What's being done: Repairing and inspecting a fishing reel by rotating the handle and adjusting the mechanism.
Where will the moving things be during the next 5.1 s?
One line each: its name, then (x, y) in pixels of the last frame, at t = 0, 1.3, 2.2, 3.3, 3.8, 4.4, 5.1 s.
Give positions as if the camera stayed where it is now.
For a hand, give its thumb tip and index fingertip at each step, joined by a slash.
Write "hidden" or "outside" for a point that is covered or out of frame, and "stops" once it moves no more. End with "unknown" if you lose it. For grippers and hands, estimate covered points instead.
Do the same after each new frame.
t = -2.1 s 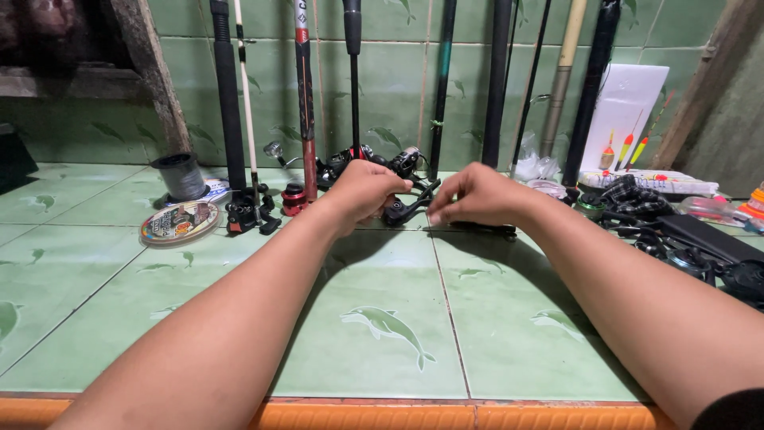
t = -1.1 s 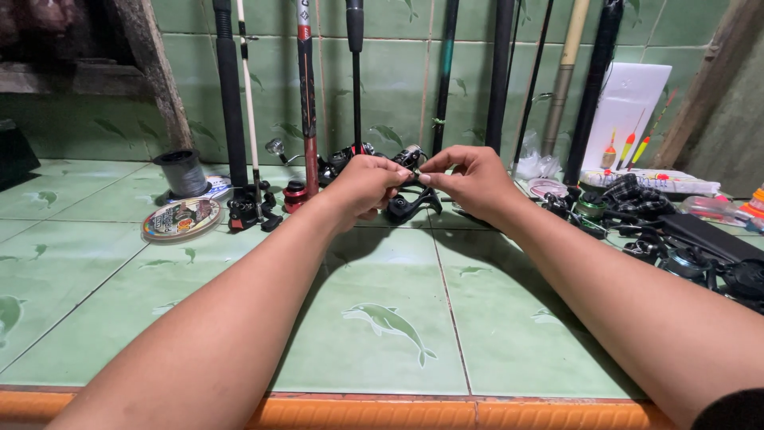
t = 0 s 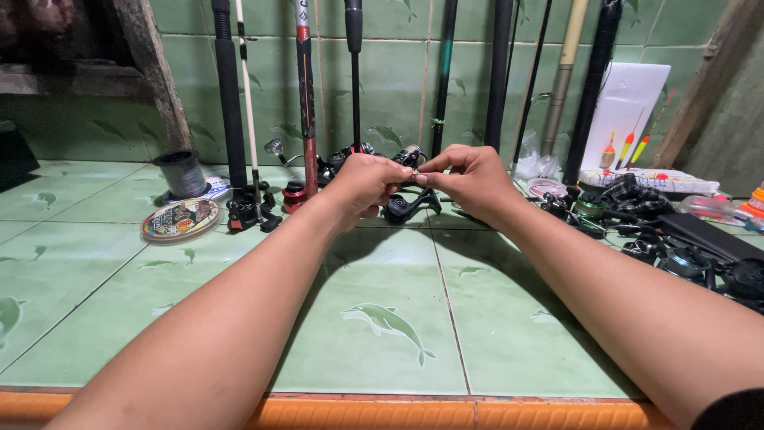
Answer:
left hand: (408, 173)/(409, 175) (219, 180)/(223, 192) (325, 184)/(327, 188) (399, 193)/(404, 199) (400, 179)/(403, 181) (397, 174)/(401, 176) (403, 166)/(402, 174)
right hand: (419, 179)/(420, 165) (247, 192)/(250, 192) (373, 178)/(369, 176) (414, 191)/(410, 188) (409, 178)/(405, 169) (409, 178)/(403, 167) (415, 174)/(411, 168)

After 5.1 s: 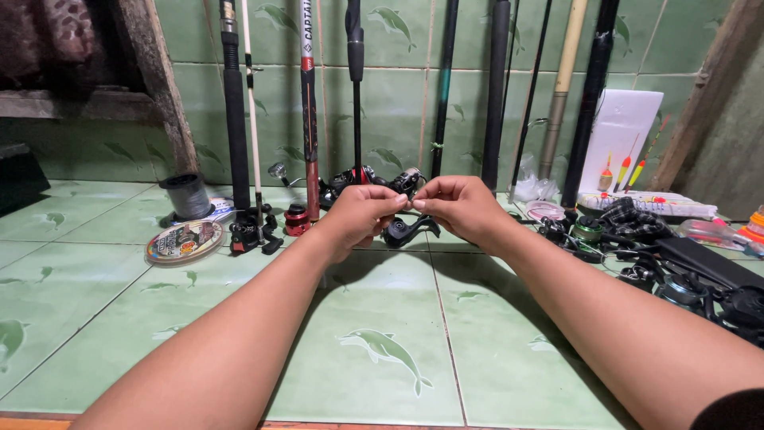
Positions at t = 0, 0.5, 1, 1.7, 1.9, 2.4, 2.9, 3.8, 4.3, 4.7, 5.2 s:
black fishing reel body: (408, 229) (408, 229) (408, 229) (408, 229) (408, 229) (413, 229) (418, 212) (430, 196) (429, 201) stops
left hand: (406, 199)/(406, 206) (351, 197)/(354, 201) (231, 203)/(232, 211) (288, 194)/(291, 201) (345, 210)/(349, 216) (417, 240)/(384, 229) (420, 235)/(404, 203) (427, 208)/(417, 165) (426, 198)/(420, 179) (424, 199)/(417, 181) (419, 198)/(414, 189)
right hand: (418, 206)/(414, 200) (383, 188)/(382, 186) (261, 210)/(257, 211) (328, 177)/(321, 175) (410, 180)/(406, 178) (455, 240)/(458, 239) (458, 239)/(459, 238) (431, 188)/(424, 179) (427, 191)/(422, 180) (431, 192)/(425, 182) (435, 194)/(426, 188)

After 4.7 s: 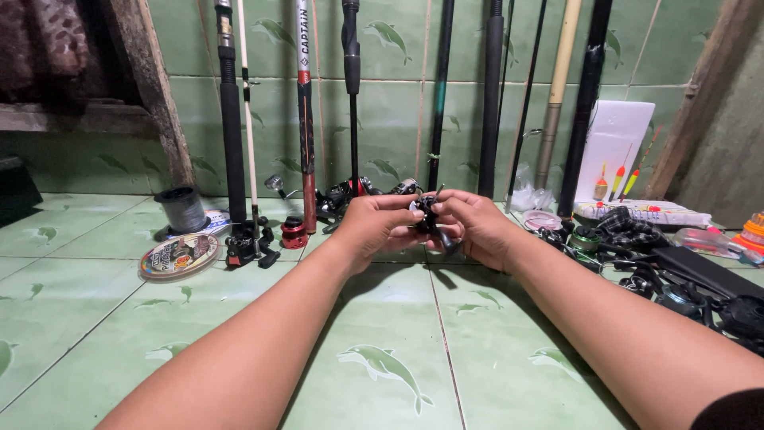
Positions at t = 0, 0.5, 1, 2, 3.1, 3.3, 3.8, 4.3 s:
black fishing reel body: (427, 220) (429, 223) (429, 224) (426, 224) (429, 242) (428, 243) (431, 235) (426, 231)
black reel side cover: hidden hidden hidden (398, 217) (378, 248) (385, 250) stops
left hand: (426, 217)/(418, 198) (421, 216)/(415, 206) (407, 209)/(405, 205) (400, 207)/(399, 207) (382, 234)/(390, 223) (385, 230)/(392, 222) (412, 227)/(411, 230) (406, 226)/(406, 230)
right hand: (432, 209)/(426, 199) (436, 211)/(426, 204) (439, 209)/(419, 202) (428, 204)/(424, 212) (426, 241)/(423, 232) (427, 243)/(424, 233) (429, 228)/(431, 226) (424, 224)/(437, 222)

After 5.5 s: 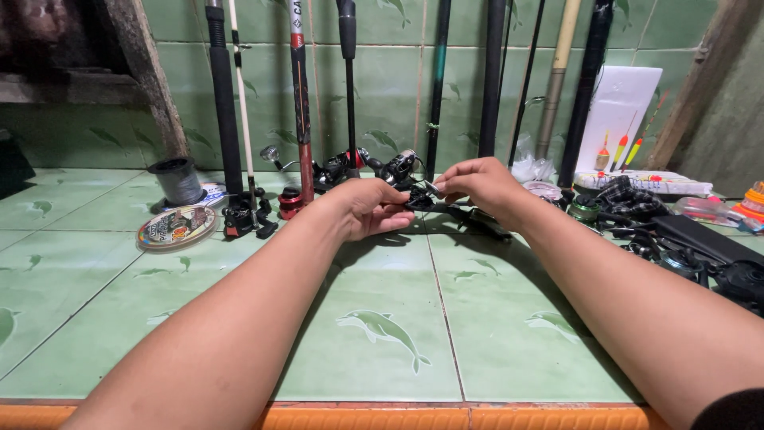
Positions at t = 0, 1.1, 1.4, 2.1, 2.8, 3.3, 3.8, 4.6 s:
black fishing reel body: (420, 198) (414, 215) (413, 216) (413, 212) (416, 210) (415, 211) (414, 211) (402, 212)
left hand: (407, 199)/(406, 202) (415, 201)/(415, 194) (411, 198)/(413, 195) (407, 196)/(409, 190) (413, 194)/(413, 188) (417, 187)/(417, 180) (413, 188)/(417, 186) (406, 187)/(408, 183)
right hand: (442, 187)/(435, 184) (424, 191)/(418, 182) (423, 192)/(418, 180) (452, 192)/(449, 196) (449, 204)/(445, 202) (425, 193)/(423, 173) (422, 192)/(426, 175) (422, 195)/(415, 187)

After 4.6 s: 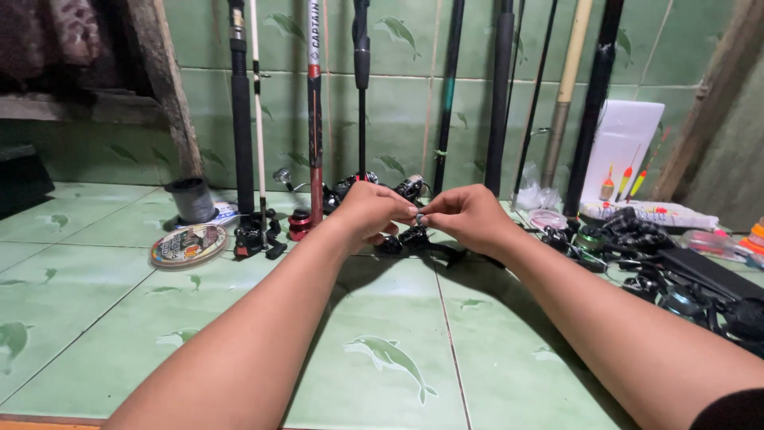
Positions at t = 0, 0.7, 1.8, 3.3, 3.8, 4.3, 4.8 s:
round silver drive gear: (421, 221) (280, 236) hidden (227, 266) stops
left hand: (412, 215)/(413, 211) (250, 217)/(245, 222) (304, 260)/(303, 265) (412, 215)/(411, 213) (406, 213)/(407, 209) (306, 176)/(310, 174) (181, 200)/(190, 198)
right hand: (427, 222)/(421, 215) (274, 235)/(272, 232) (367, 203)/(362, 200) (435, 199)/(438, 198) (422, 210)/(422, 206) (347, 199)/(345, 196) (240, 223)/(240, 229)

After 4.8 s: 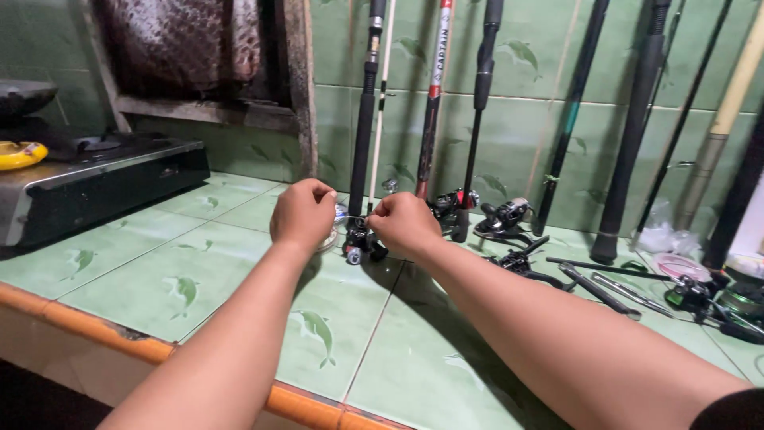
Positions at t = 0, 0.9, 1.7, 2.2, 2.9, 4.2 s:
black fishing reel body: (522, 262) hidden (544, 266) (543, 263) (529, 249) (524, 250)
left hand: (331, 198)/(335, 196) (373, 187)/(376, 188) (557, 269)/(522, 270) (558, 269)/(539, 246) (532, 262)/(543, 221) (508, 238)/(510, 233)
right hand: (375, 222)/(372, 227) (423, 209)/(417, 211) (556, 259)/(544, 247) (560, 262)/(548, 250) (574, 247)/(567, 238) (566, 254)/(561, 246)

